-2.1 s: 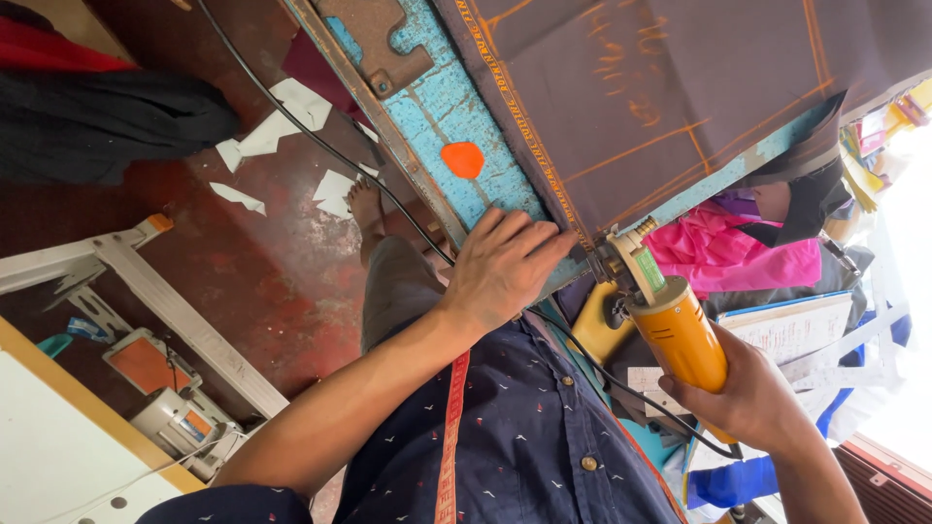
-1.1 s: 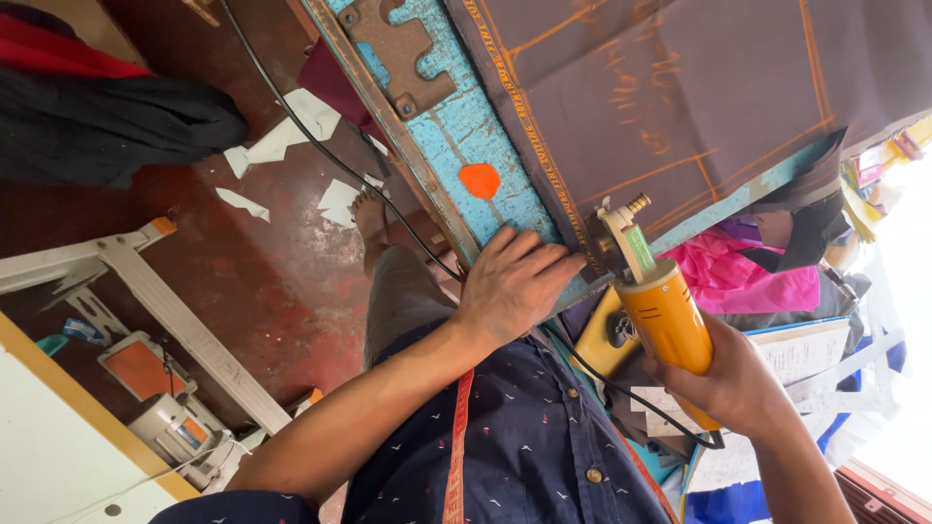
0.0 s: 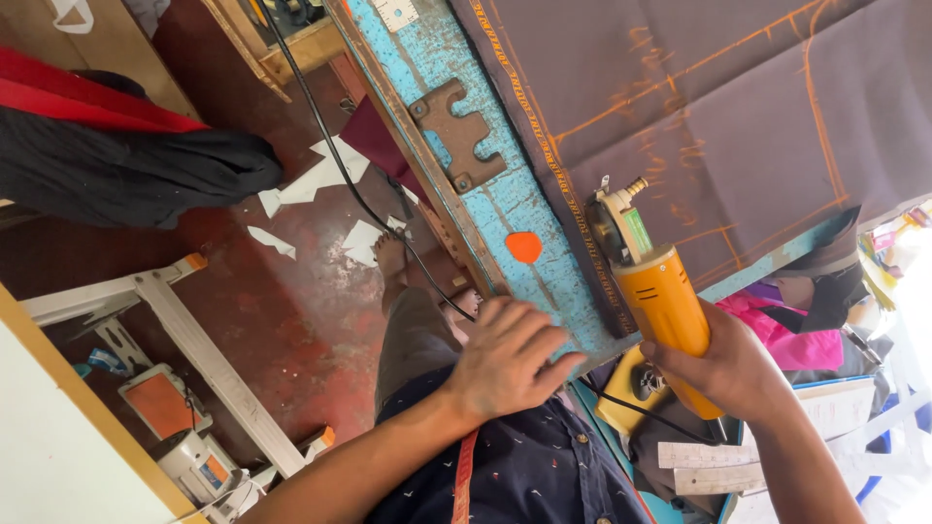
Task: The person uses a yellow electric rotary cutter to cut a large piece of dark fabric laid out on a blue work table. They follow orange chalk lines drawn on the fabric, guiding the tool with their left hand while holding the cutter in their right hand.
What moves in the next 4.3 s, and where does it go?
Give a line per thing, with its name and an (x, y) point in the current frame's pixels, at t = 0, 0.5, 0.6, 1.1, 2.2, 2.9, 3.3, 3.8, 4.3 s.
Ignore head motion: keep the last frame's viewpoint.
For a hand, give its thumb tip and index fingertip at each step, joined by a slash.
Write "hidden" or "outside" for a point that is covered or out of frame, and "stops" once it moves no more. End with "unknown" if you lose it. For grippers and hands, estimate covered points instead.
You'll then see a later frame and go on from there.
yellow electric rotary cutter: (660, 297) (652, 277) (649, 273) (643, 254) (609, 181) (592, 138) (576, 97) (561, 50) outside
black power cord: (454, 306) (488, 341) (496, 357) (492, 389) (493, 302) (497, 310) (423, 207) stops
left hand: (580, 354)/(557, 343) (489, 353)/(487, 326) (484, 366)/(493, 358) (471, 380)/(482, 388) (471, 276)/(453, 282) (473, 263)/(451, 260) (464, 100)/(452, 116) outside outside
right hand: (642, 348)/(650, 337) (633, 329)/(643, 318) (631, 326)/(642, 314) (624, 307)/(633, 291) (585, 234)/(605, 238) (569, 190)/(585, 176) (551, 147)/(579, 148) (536, 102)/(555, 101) (516, 45)/(537, 53)

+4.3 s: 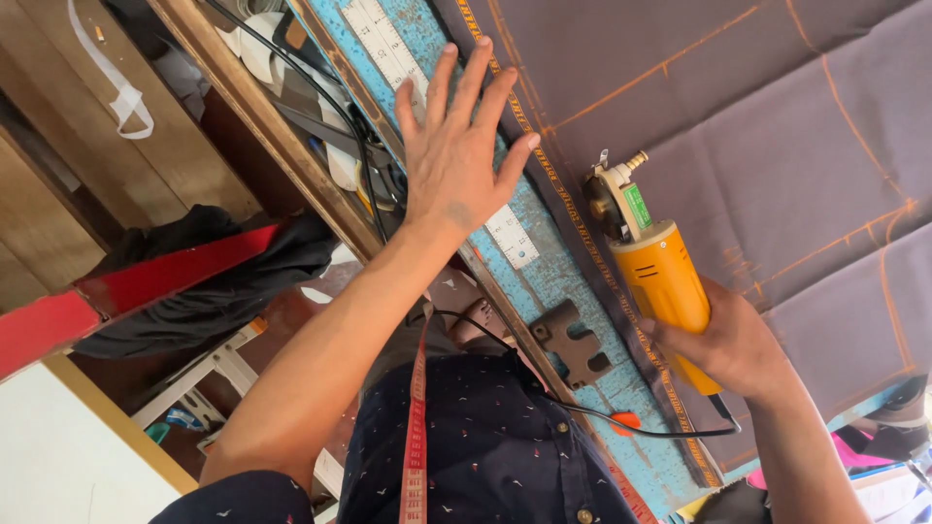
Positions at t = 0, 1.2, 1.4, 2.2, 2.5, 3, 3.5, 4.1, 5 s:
yellow electric rotary cutter: (658, 274) (615, 172) (606, 154) (570, 72) (557, 44) outside outside outside outside
left hand: (535, 131)/(511, 70) (474, 21)/outside (470, 10)/outside outside outside outside outside outside outside
right hand: (643, 326)/(653, 310) (596, 227)/(615, 220) (588, 211)/(605, 203) (549, 135)/(571, 136) (535, 109)/(558, 110) (517, 62)/(541, 66) (492, 6)/(522, 20) outside outside

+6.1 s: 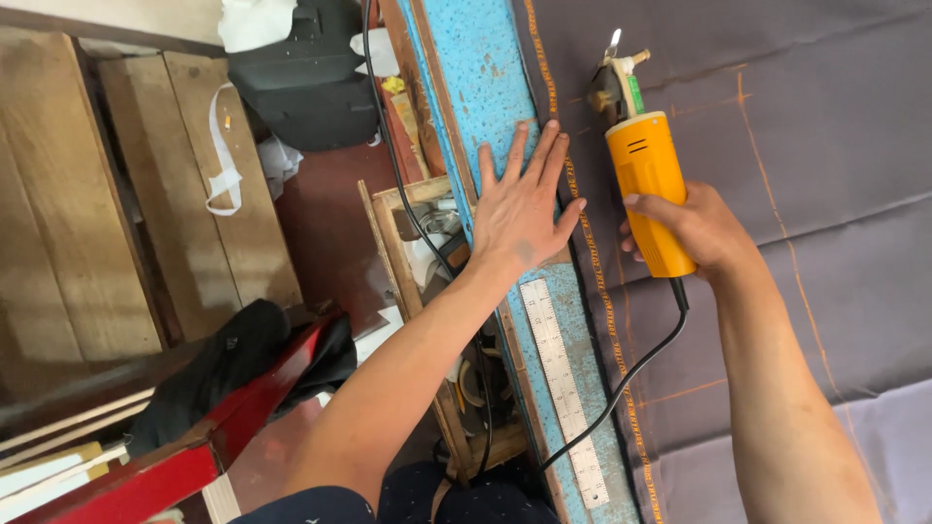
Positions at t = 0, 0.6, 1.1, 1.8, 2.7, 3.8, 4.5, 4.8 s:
yellow electric rotary cutter: (644, 162) (657, 217) (720, 320) (677, 274) (517, 220) (467, 148) stops
left hand: (585, 197)/(565, 136) (584, 201)/(563, 142) (642, 259)/(751, 246) (612, 107)/(704, 112) (510, 60)/(542, 51) (546, 59)/(540, 54) (531, 64)/(541, 50) (533, 55)/(547, 51)
right hand: (612, 200)/(624, 208) (619, 257)/(636, 249) (693, 385)/(752, 363) (660, 330)/(731, 316) (470, 228)/(475, 235) (415, 117)/(432, 162) stops

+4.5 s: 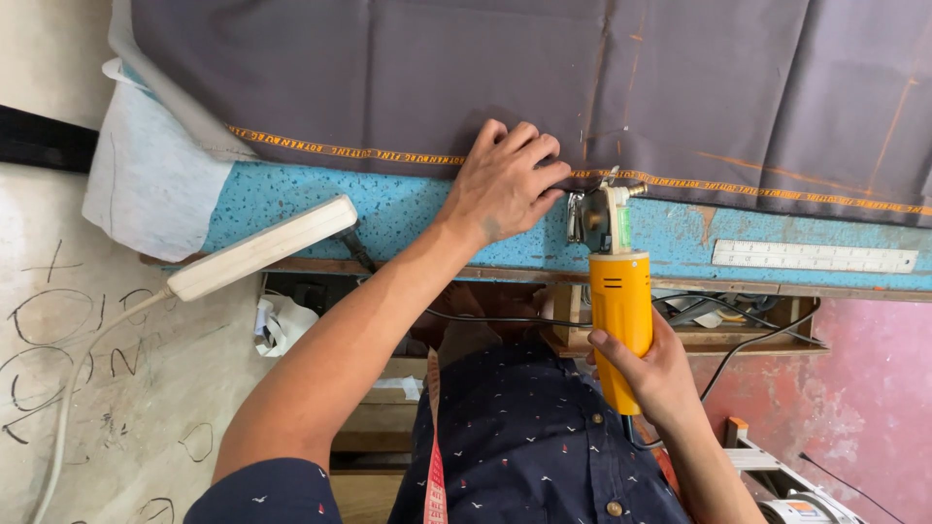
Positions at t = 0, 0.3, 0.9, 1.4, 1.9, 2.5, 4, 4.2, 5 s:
yellow electric rotary cutter: (619, 293) (618, 294) (618, 278) (618, 252) (619, 223) (625, 176) (646, 46) (646, 28) outside
left hand: (557, 191)/(555, 180) (557, 190)/(565, 179) (559, 190)/(565, 171) (559, 189)/(557, 168) (555, 187)/(552, 168) (556, 187)/(551, 168) (554, 178)/(552, 160) stops
right hand: (590, 340)/(604, 320) (589, 337)/(602, 317) (587, 321)/(605, 304) (582, 292)/(600, 282) (587, 260)/(602, 255) (591, 210)/(602, 214) (607, 76)/(613, 98) (608, 58)/(614, 82) (618, 3)/(625, 36)

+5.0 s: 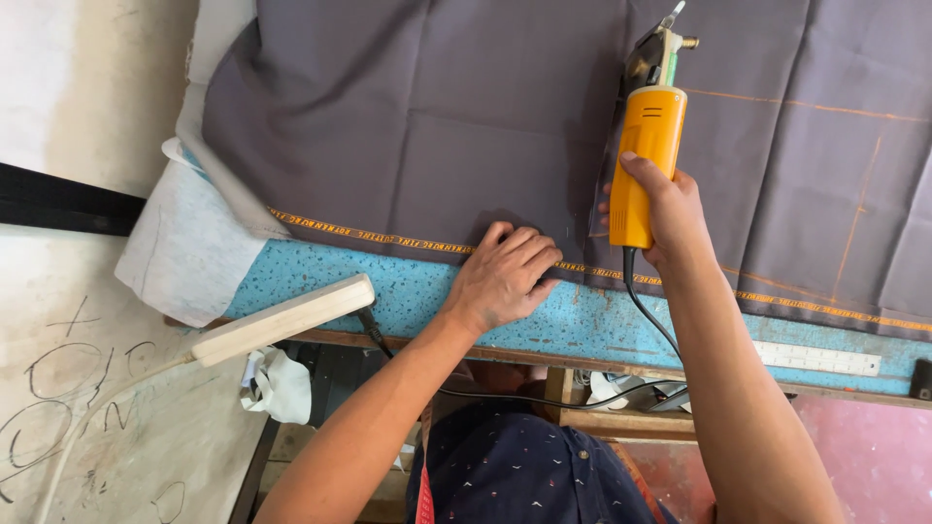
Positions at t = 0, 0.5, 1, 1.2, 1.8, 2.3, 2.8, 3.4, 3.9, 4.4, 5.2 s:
yellow electric rotary cutter: (651, 134) (679, 223) (897, 363) outside outside outside outside outside outside outside outside
dark fabric strip with orange lettering: (827, 309) (827, 309) (798, 310) (829, 317) (818, 318) (727, 310) (864, 341) (741, 335) (635, 518) hidden hidden
left hand: (556, 279)/(554, 262) (546, 257)/(546, 241) (646, 327)/(647, 284) (678, 344)/(654, 291) (688, 295)/(664, 306) (786, 348)/(800, 339) (855, 348)/(861, 318) (819, 362)/(831, 351) outside unknown
right hand: (616, 153)/(621, 171) (659, 268)/(645, 259) (893, 431)/(827, 366) outside/(914, 390) outside outside outside outside outside outside outside

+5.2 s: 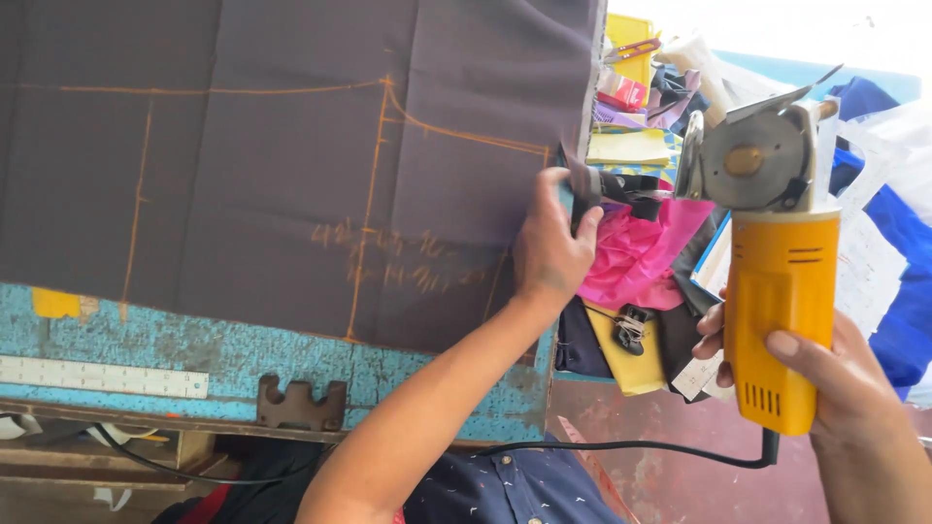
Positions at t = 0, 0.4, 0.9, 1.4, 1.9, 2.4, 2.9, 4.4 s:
yellow electric rotary cutter: (778, 265) (745, 259) (718, 183) (763, 193) (707, 207) (693, 179) (677, 170) (688, 194)
left hand: (593, 211)/(568, 183) (619, 216)/(589, 188) (595, 224)/(579, 224) (595, 228)/(567, 202) (573, 198)/(561, 171) (572, 196)/(561, 170) (567, 195)/(559, 177) (552, 186)/(550, 172)
right hand: (770, 338)/(723, 295) (739, 315)/(707, 298) (721, 236)/(695, 228) (766, 247)/(760, 222) (721, 256)/(712, 235) (711, 228)/(699, 207) (702, 219)/(685, 197) (716, 238)/(685, 208)

